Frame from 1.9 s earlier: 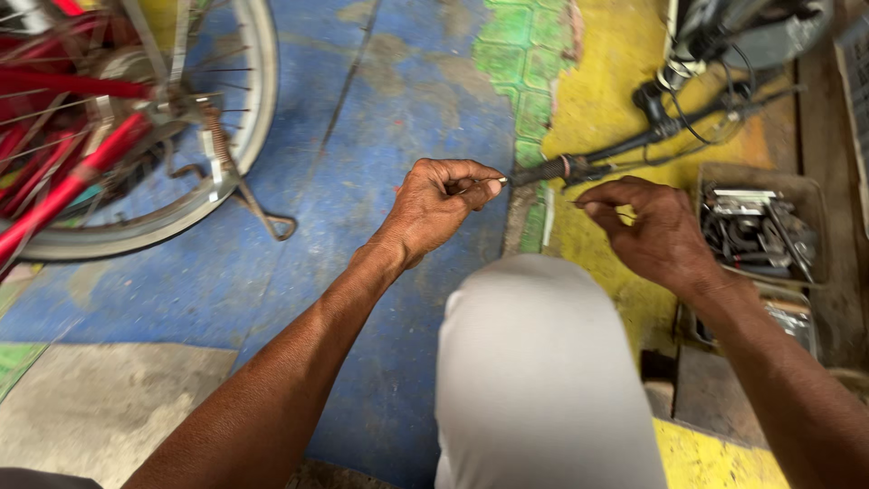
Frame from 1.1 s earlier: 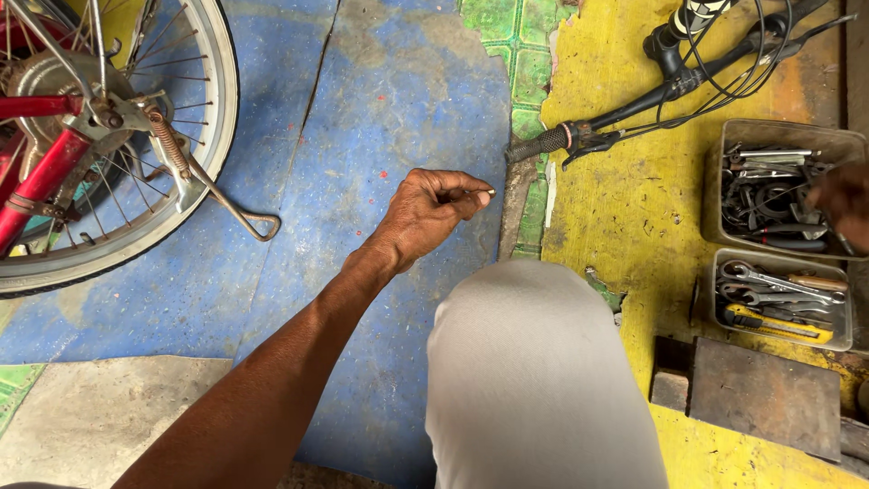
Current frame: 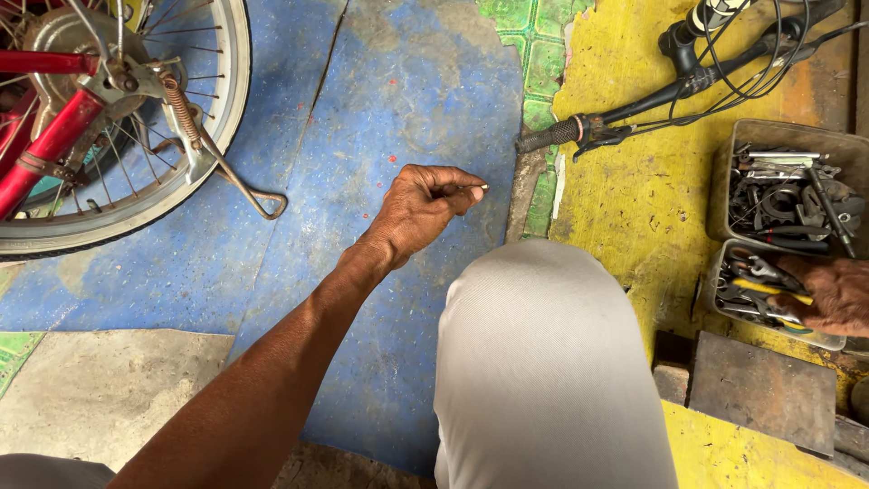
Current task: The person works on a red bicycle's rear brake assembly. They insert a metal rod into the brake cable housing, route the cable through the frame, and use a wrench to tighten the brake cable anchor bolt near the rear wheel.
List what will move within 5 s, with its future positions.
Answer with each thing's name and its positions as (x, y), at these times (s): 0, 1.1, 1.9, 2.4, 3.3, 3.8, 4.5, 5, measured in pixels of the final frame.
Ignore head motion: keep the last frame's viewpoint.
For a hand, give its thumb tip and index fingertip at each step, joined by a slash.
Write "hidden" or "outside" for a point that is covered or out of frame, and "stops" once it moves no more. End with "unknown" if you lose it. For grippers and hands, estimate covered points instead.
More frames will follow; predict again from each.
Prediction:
thin off-white brake cable housing: (483, 187) (453, 181) (439, 184) (442, 178) (374, 147) outside hidden hidden
yellow utility knife: (774, 291) (803, 277) (756, 304) (780, 292) (789, 329) stops
bunch of steel wrenches: (758, 288) (765, 303) (756, 291) (757, 306) (776, 298) stops
left hand: (480, 196)/(487, 189) (449, 193)/(456, 184) (435, 194)/(443, 184) (438, 191)/(444, 180) (372, 162)/(380, 143) outside unknown
right hand: (780, 295)/(784, 287) (775, 300)/(784, 281) (766, 309)/(780, 283) (765, 308)/(776, 276) (685, 219)/(695, 209) outside unknown

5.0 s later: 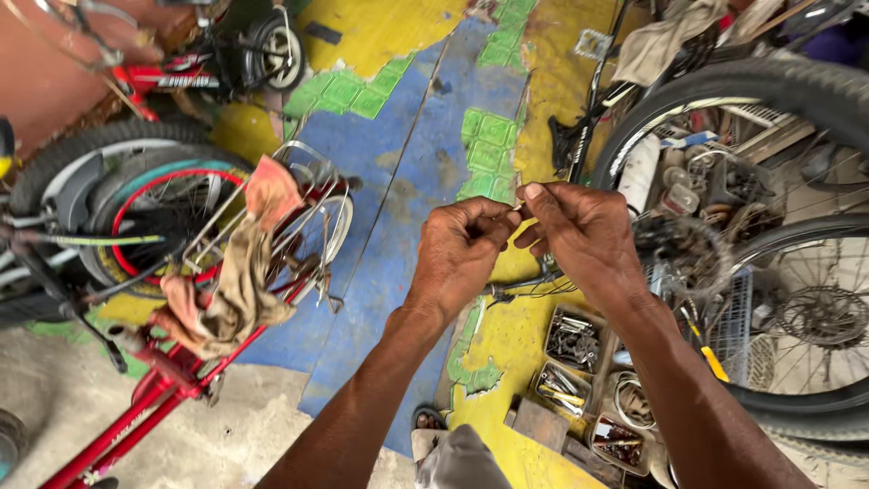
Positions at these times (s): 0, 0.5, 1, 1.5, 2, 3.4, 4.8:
thin off-white brake cable housing: (517, 209) (606, 53) outside outside outside outside outside
left hand: (509, 222)/(516, 219) (604, 63)/(598, 75) outside outside outside outside outside
right hand: (530, 191)/(516, 201) (636, 39)/(612, 72) outside outside outside (741, 23)/(752, 24) (751, 51)/(753, 54)

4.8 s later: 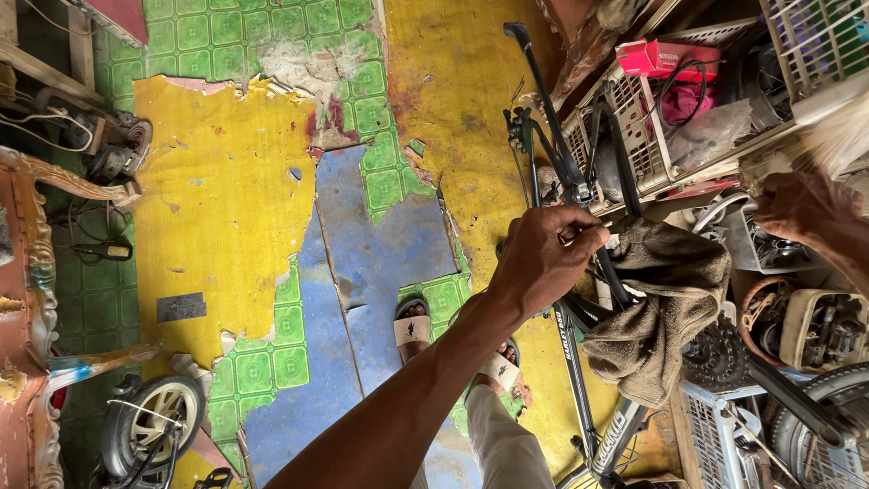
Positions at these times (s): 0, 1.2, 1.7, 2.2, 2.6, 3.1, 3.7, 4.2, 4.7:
thin off-white brake cable housing: (604, 225) (609, 223) outside hidden hidden hidden hidden hidden hidden
pointed metal rod with small chain: hidden (735, 212) outside hidden hidden hidden hidden hidden hidden
left hand: (606, 233)/(602, 232) (612, 231)/(600, 228) outside unknown
right hand: (768, 199)/(773, 208) (765, 217)/(745, 227) outside unknown

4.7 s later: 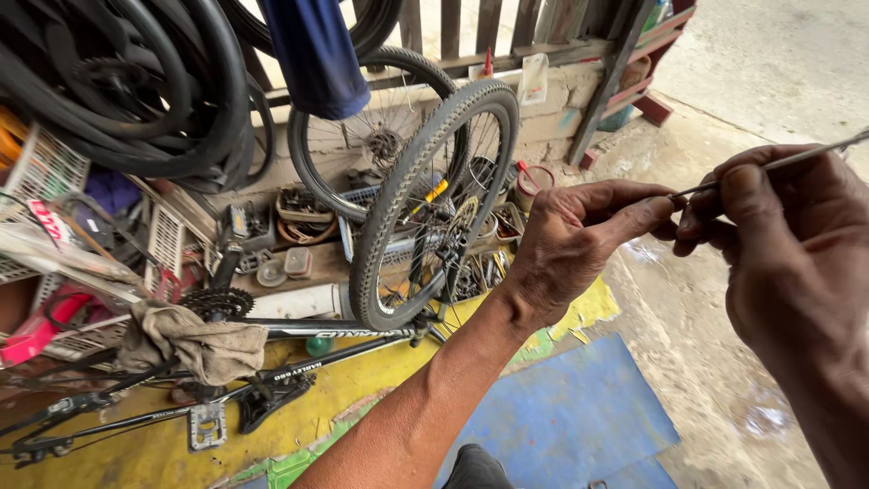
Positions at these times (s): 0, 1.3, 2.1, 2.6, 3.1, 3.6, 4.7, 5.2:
thin off-white brake cable housing: (667, 198) (616, 143) (673, 159) (698, 162) (695, 173) (675, 172) (426, 176) (243, 200)
pointed metal rod with small chain: (774, 164) (735, 101) (848, 111) (855, 129) (858, 136) (805, 101) (481, 126) (259, 102)
left hand: (657, 211)/(671, 199) (604, 150)/(628, 143) (654, 168)/(673, 161) (683, 176)/(704, 161) (682, 184)/(704, 173) (672, 178)/(687, 171) (421, 183)/(431, 172) (241, 207)/(255, 202)
right hand: (738, 173)/(727, 178) (655, 113)/(661, 111) (811, 101)/(781, 117) (780, 128)/(773, 133) (785, 146)/(775, 148) (738, 131)/(724, 141) (446, 148)/(451, 161) (235, 142)/(257, 154)

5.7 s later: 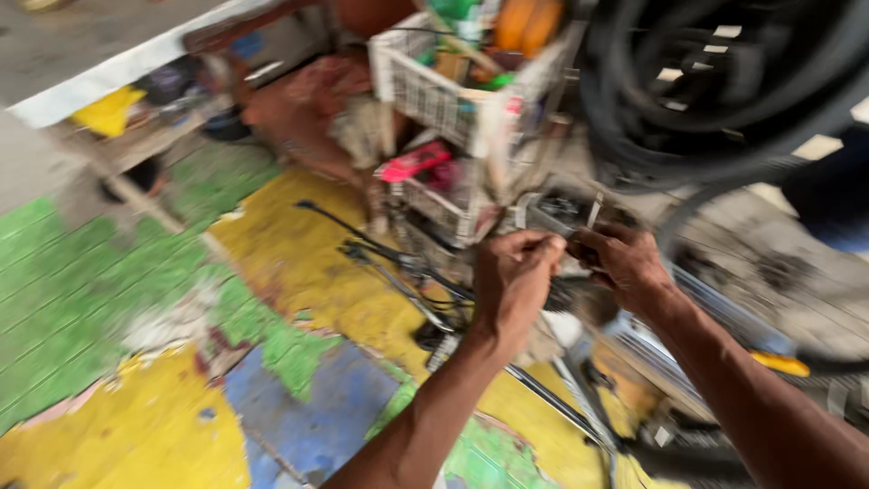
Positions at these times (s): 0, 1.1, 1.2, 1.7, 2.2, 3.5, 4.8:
thin off-white brake cable housing: hidden (619, 201) (702, 234) outside hidden hidden hidden
left hand: (557, 242)/(562, 248) (618, 186)/(626, 196) (703, 220)/(724, 227) outside unknown
right hand: (581, 232)/(577, 241) (598, 226)/(588, 229) (665, 257)/(640, 258) outside outside unknown

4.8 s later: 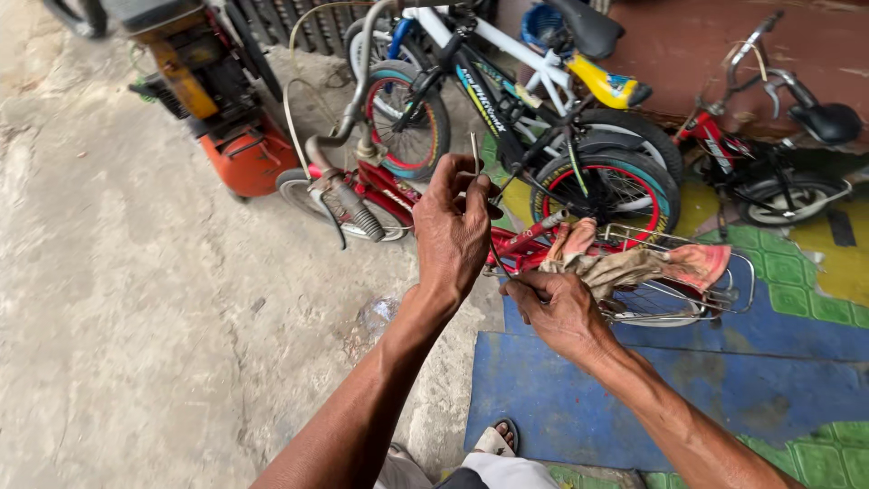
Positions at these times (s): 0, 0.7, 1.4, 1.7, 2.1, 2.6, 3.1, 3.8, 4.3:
thin off-white brake cable housing: (486, 231) (518, 233) (524, 274) (525, 282) (527, 284) (526, 300) (556, 312) (579, 312) (604, 310)
left hand: (482, 178)/(480, 169) (525, 186)/(528, 180) (527, 250)/(530, 244) (526, 271)/(527, 268) (527, 285)/(525, 283) (527, 298)/(526, 300) (549, 297)/(557, 300) (551, 296)/(557, 296) (555, 311)/(562, 315)
right hand: (510, 289)/(508, 300) (521, 284)/(515, 288) (529, 313)/(525, 317) (522, 306)/(518, 312) (532, 302)/(533, 301) (531, 310)/(534, 308) (554, 319)/(556, 309) (584, 317)/(590, 311) (612, 318)/(616, 314)

